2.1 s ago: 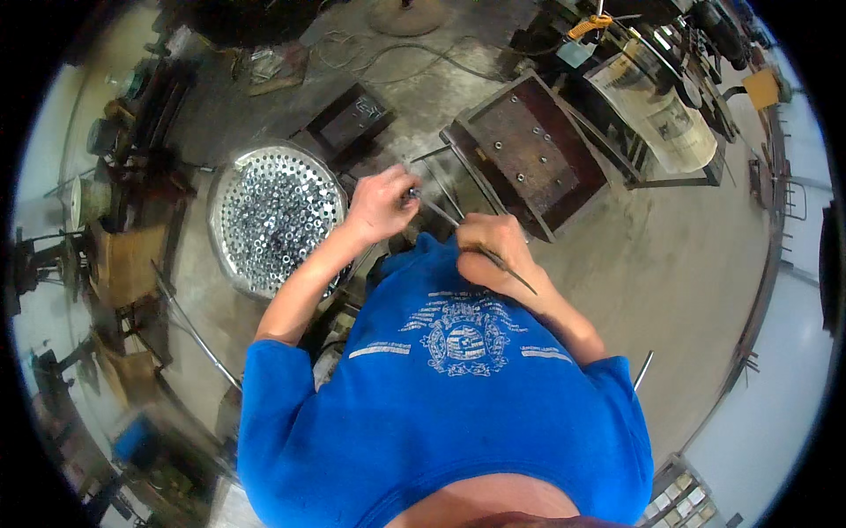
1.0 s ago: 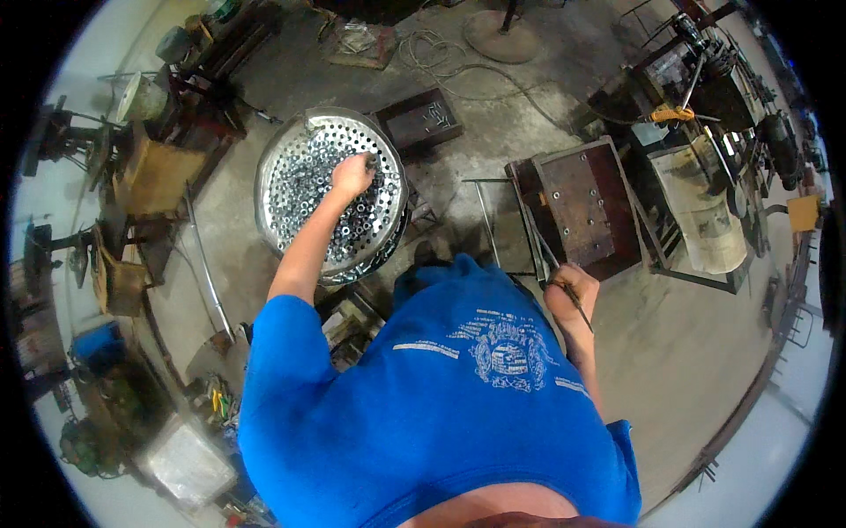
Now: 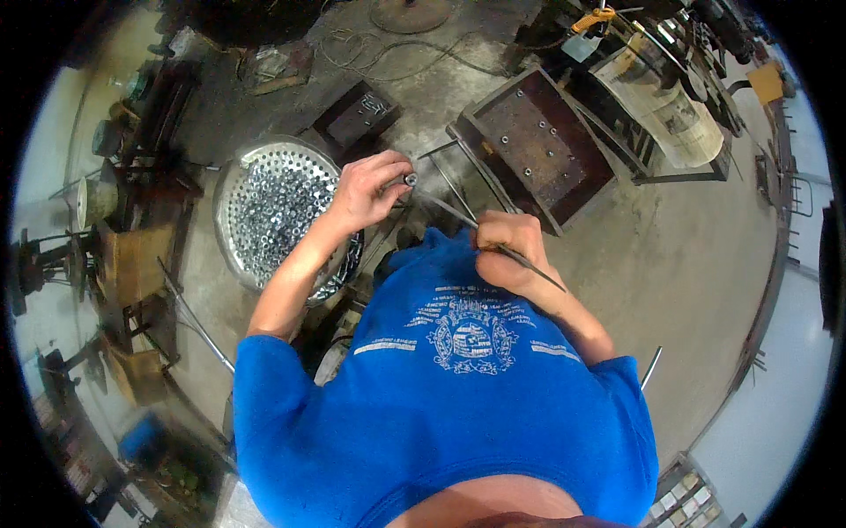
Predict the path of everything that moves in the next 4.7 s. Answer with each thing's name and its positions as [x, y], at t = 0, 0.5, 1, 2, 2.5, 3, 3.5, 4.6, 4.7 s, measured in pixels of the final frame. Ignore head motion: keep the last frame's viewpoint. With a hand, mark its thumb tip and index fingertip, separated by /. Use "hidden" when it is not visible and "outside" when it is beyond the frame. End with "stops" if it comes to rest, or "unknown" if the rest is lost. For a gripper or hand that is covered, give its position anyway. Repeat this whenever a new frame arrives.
long thin metal file: [492, 238] [489, 221] [575, 226] [499, 239] [482, 239] [582, 231] [541, 226] [489, 240] [482, 240]
small silver metal nut: [410, 180] [462, 193] hidden hidden hidden hidden hidden hidden hidden
small silver metal nut: hidden hidden hidden [349, 173] [416, 188] [527, 144] hidden hidden hidden
small silver metal nut: hidden hidden hidden hidden hidden hidden [330, 179] [406, 199] [419, 208]
left hand: [401, 188]/[407, 168] [452, 201]/[463, 183] [523, 154]/[518, 128] [350, 180]/[351, 164] [412, 196]/[420, 180] [525, 153]/[526, 134] [334, 186]/[328, 178] [404, 210]/[404, 192] [411, 219]/[416, 202]
right hand: [477, 262]/[494, 252] [469, 235]/[484, 225] [566, 237]/[571, 239] [487, 266]/[503, 254] [468, 264]/[480, 254] [572, 239]/[576, 241] [537, 243]/[544, 244] [484, 271]/[495, 258] [480, 271]/[491, 258]

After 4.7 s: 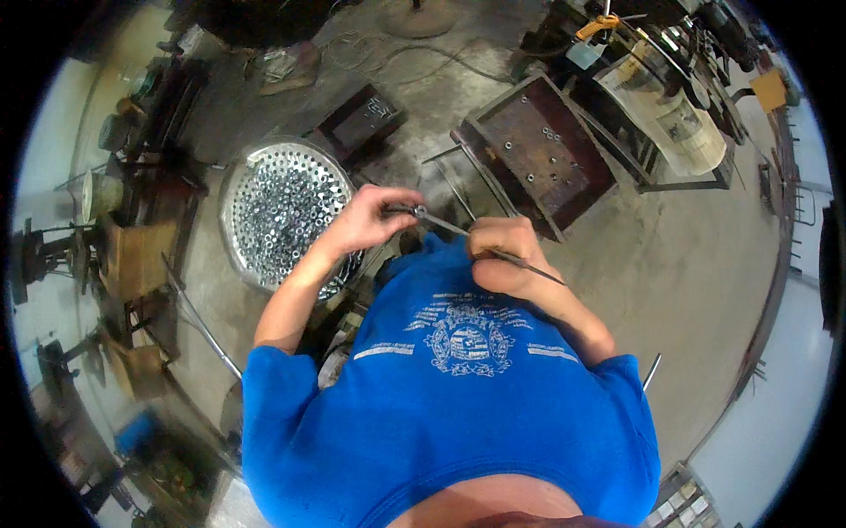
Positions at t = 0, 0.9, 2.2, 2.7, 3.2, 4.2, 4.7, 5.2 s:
long thin metal file: [481, 243] [556, 240] [514, 241] [471, 242] [498, 223] [518, 228] [485, 243] [463, 232]
small silver metal nut: hidden hidden [355, 179] [384, 189] [457, 188] hidden hidden hidden
small silver metal nut: hidden hidden hidden hidden hidden hidden [375, 187] [418, 201]
left hand: [412, 222]/[418, 205] [513, 152]/[511, 129] [351, 180]/[352, 166] [380, 200]/[384, 180] [449, 197]/[461, 181] [331, 177]/[324, 175] [378, 192]/[374, 178] [416, 208]/[418, 191]
right hand: [479, 273]/[490, 260] [550, 253]/[553, 250] [498, 256]/[509, 247] [465, 269]/[479, 254] [487, 244]/[497, 233] [509, 248]/[519, 244] [471, 263]/[486, 250] [457, 252]/[467, 243]

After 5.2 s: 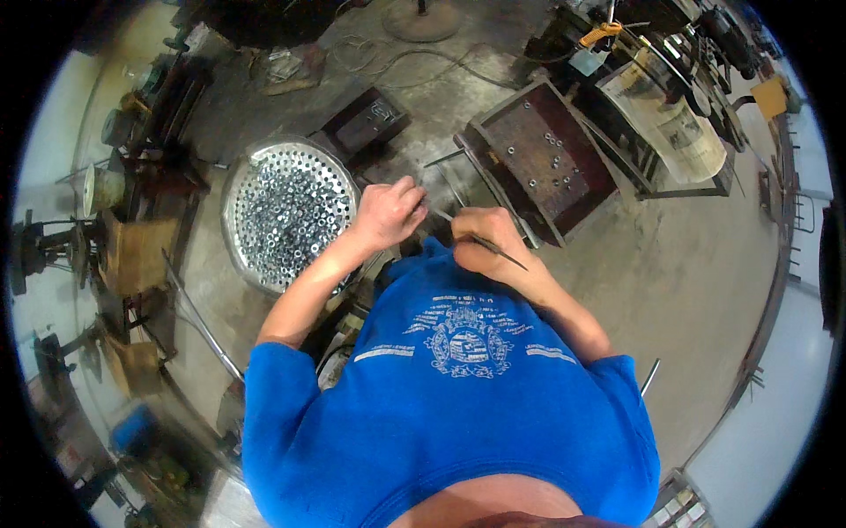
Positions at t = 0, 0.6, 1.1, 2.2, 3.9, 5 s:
long thin metal file: [467, 234] [563, 237] [531, 233] [488, 238] [526, 234] [508, 248]
small silver metal nut: hidden hidden [329, 177] [409, 183] hidden hidden
left hand: [420, 210]/[422, 193] [525, 150]/[523, 125] [335, 182]/[325, 184] [407, 193]/[413, 174] [310, 183]/[315, 178] [335, 178]/[331, 166]
right hand: [461, 253]/[471, 245] [549, 250]/[557, 248] [524, 249]/[534, 246] [484, 264]/[497, 252] [511, 248]/[529, 247] [501, 269]/[516, 262]

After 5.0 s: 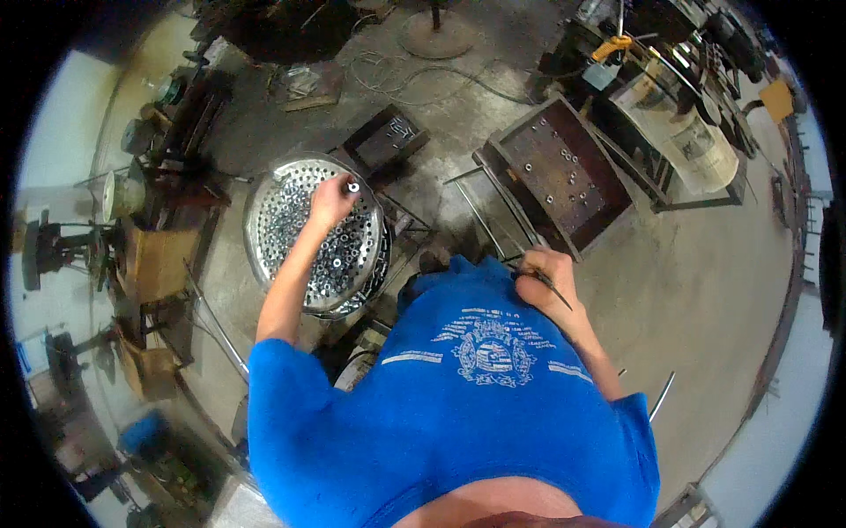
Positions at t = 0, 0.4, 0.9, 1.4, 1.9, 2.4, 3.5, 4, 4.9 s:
long thin metal file: [526, 264] [502, 256] [503, 249] [589, 246] [550, 234] [530, 241] [492, 250] [611, 245] [557, 261]
small silver metal nut: [353, 187] [426, 208] [471, 219] hidden hidden hidden hidden hidden hidden
left hand: [357, 195]/[352, 183] [426, 217]/[429, 201] [466, 225]/[476, 212] [546, 188]/[555, 163] [338, 200]/[339, 185] [328, 194]/[327, 190] [450, 223]/[459, 209] [547, 184]/[552, 164] [353, 204]/[348, 201]
right hand: [520, 284]/[533, 277] [493, 285]/[509, 271] [489, 265]/[502, 252] [573, 255]/[583, 256] [542, 250]/[552, 249] [514, 257]/[529, 253] [484, 267]/[491, 256] [603, 257]/[607, 259] [540, 270]/[551, 266]

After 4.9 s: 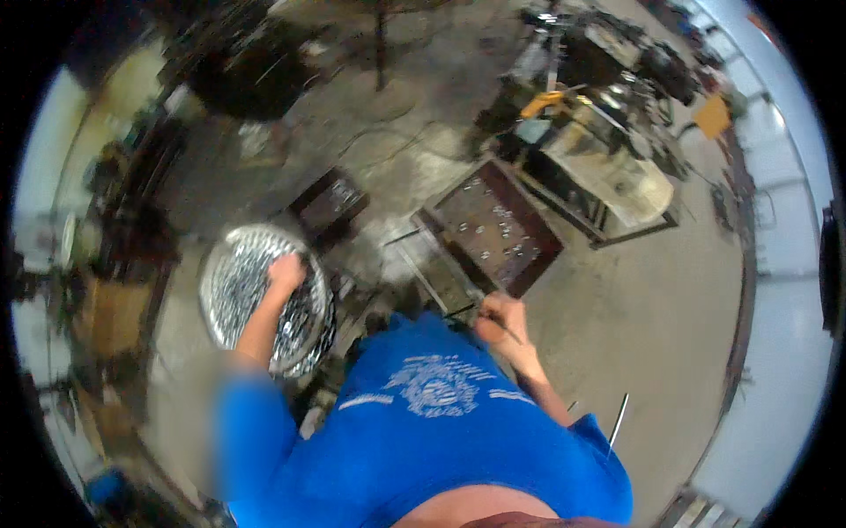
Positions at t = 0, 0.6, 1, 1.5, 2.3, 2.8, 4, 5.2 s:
long thin metal file: [492, 314] [481, 305] [483, 306] [444, 315] [533, 298] [494, 293] [436, 311] [532, 303]
small silver metal nut: hidden hidden hidden hidden hidden hidden [371, 271] [486, 253]
left hand: [301, 269]/[296, 266] [297, 270]/[293, 265] [333, 253]/[333, 251] [378, 276]/[381, 261] [480, 229]/[479, 200] [293, 269]/[289, 262] [370, 277]/[369, 264] [483, 260]/[488, 245]
right hand: [477, 324]/[488, 319] [474, 318]/[483, 314] [463, 316]/[475, 309] [439, 338]/[449, 327] [527, 310]/[531, 310] [491, 309]/[499, 308] [432, 332]/[441, 322] [519, 316]/[527, 315]

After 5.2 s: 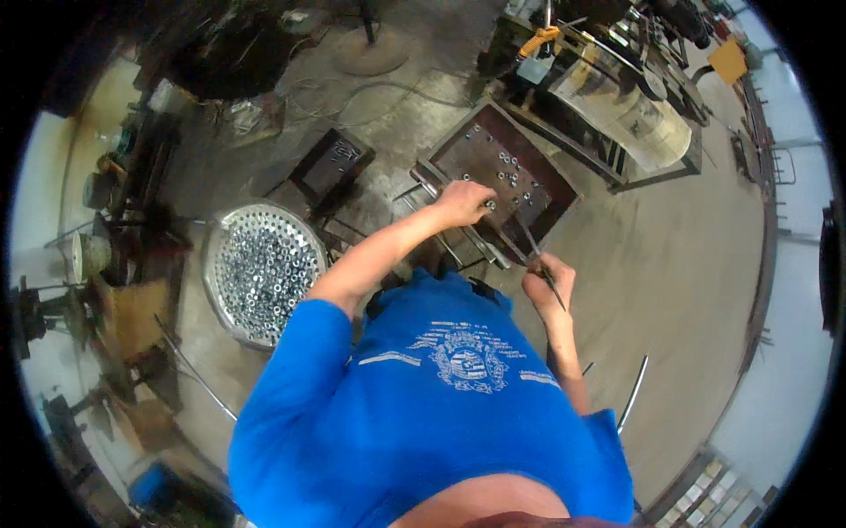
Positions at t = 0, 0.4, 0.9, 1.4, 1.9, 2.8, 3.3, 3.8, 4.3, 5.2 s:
long thin metal file: [541, 261] [519, 257] [477, 259] [472, 268] [453, 280] [460, 261] [540, 263] [491, 247] [451, 275] [526, 269]
small silver metal nut: hidden hidden hidden [304, 230] [360, 233] [437, 243] hidden hidden hidden hidden
small silver metal nut: hidden hidden hidden hidden hidden hidden hidden hidden [342, 234] [468, 210]
left hand: [487, 213]/[493, 197] [424, 203]/[424, 184] [282, 240]/[279, 237] [300, 225]/[302, 224] [354, 235]/[362, 224] [431, 247]/[442, 235] [473, 193]/[471, 168] [293, 244]/[286, 242] [342, 242]/[338, 227] [466, 219]/[473, 200]
right hand: [527, 276]/[536, 274] [515, 270]/[520, 271] [470, 275]/[480, 270] [464, 289]/[475, 281] [447, 299]/[458, 289] [455, 282]/[467, 270] [537, 275]/[538, 278] [487, 267]/[500, 264] [448, 301]/[461, 286] [514, 284]/[521, 279]

